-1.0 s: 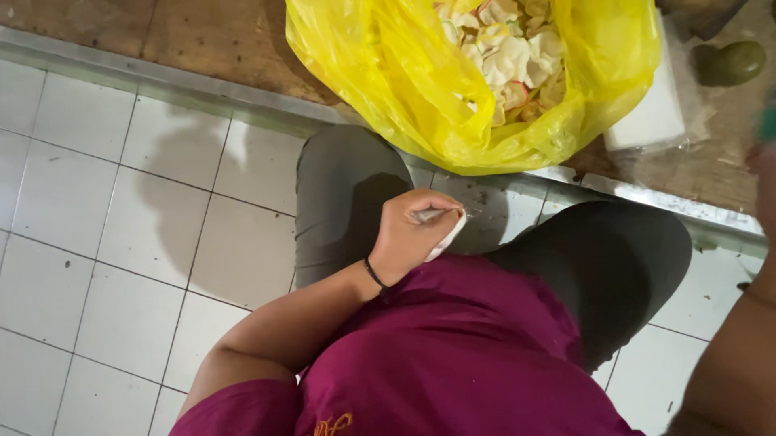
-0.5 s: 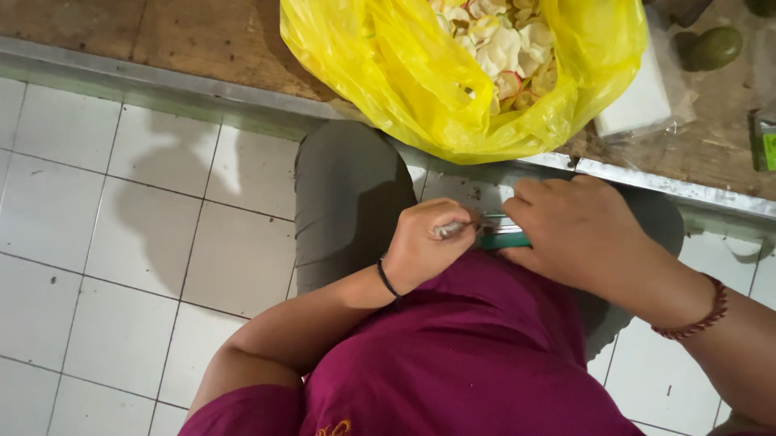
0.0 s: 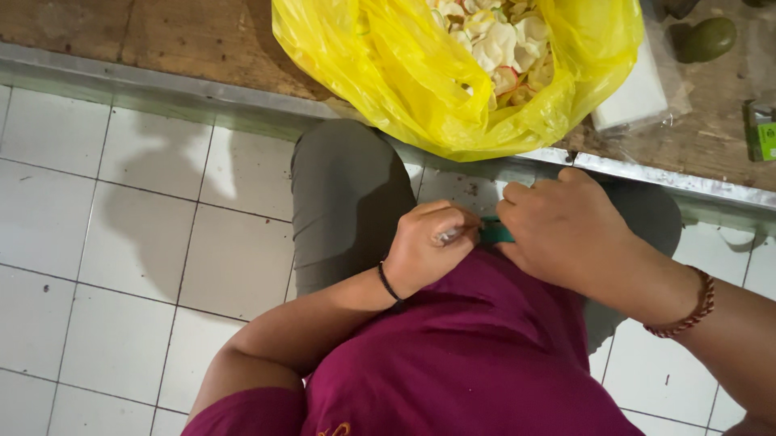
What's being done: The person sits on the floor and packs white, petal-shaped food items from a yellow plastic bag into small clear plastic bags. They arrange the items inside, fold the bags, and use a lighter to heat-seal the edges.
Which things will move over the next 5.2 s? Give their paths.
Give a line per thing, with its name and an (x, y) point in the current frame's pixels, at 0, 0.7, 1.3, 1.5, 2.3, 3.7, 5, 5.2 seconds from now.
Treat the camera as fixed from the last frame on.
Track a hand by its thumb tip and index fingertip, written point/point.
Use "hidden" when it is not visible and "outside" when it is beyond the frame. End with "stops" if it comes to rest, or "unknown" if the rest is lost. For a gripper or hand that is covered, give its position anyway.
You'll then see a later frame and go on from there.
small clear plastic bag of white crackers: (451, 235) (441, 220) (456, 224) (454, 227) (448, 226) (440, 219) (437, 229) (431, 229)
teal stapler: (496, 231) (498, 217) (495, 194) (497, 190) (478, 211) (511, 148) (457, 177) (452, 179)
left hand: (472, 233)/(475, 227) (461, 219)/(463, 214) (466, 214)/(467, 207) (454, 211)/(457, 202) (448, 212)/(451, 205) (437, 206)/(440, 196) (429, 203)/(432, 195) (427, 201)/(431, 193)
right hand: (507, 251)/(518, 226) (506, 240)/(515, 194) (483, 214)/(481, 181) (482, 213)/(482, 180) (476, 235)/(484, 194) (494, 189)/(495, 138) (442, 208)/(441, 182) (437, 208)/(435, 180)

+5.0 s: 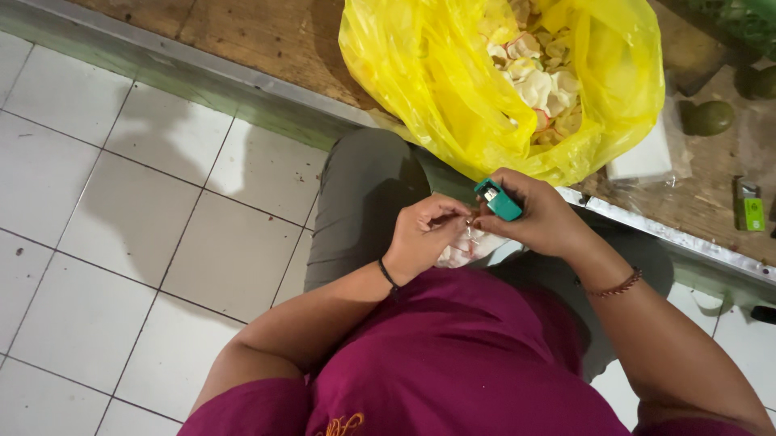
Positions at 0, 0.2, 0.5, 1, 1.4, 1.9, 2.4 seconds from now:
small clear plastic bag of white crackers: (470, 245) (465, 244) (462, 243) (465, 241) (470, 234) (461, 244) (455, 242)
teal stapler: (498, 200) (493, 200) (489, 203) (488, 205) (532, 199) (483, 228) (470, 225)
left hand: (464, 220)/(469, 213) (463, 218)/(469, 211) (460, 222)/(463, 208) (459, 220)/(465, 213) (456, 220)/(460, 209) (459, 231)/(469, 218) (459, 235)/(464, 216)
right hand: (480, 225)/(483, 202) (476, 225)/(477, 199) (471, 224)/(476, 203) (472, 224)/(477, 198) (511, 231)/(524, 183) (482, 247)/(492, 216) (472, 245)/(483, 217)

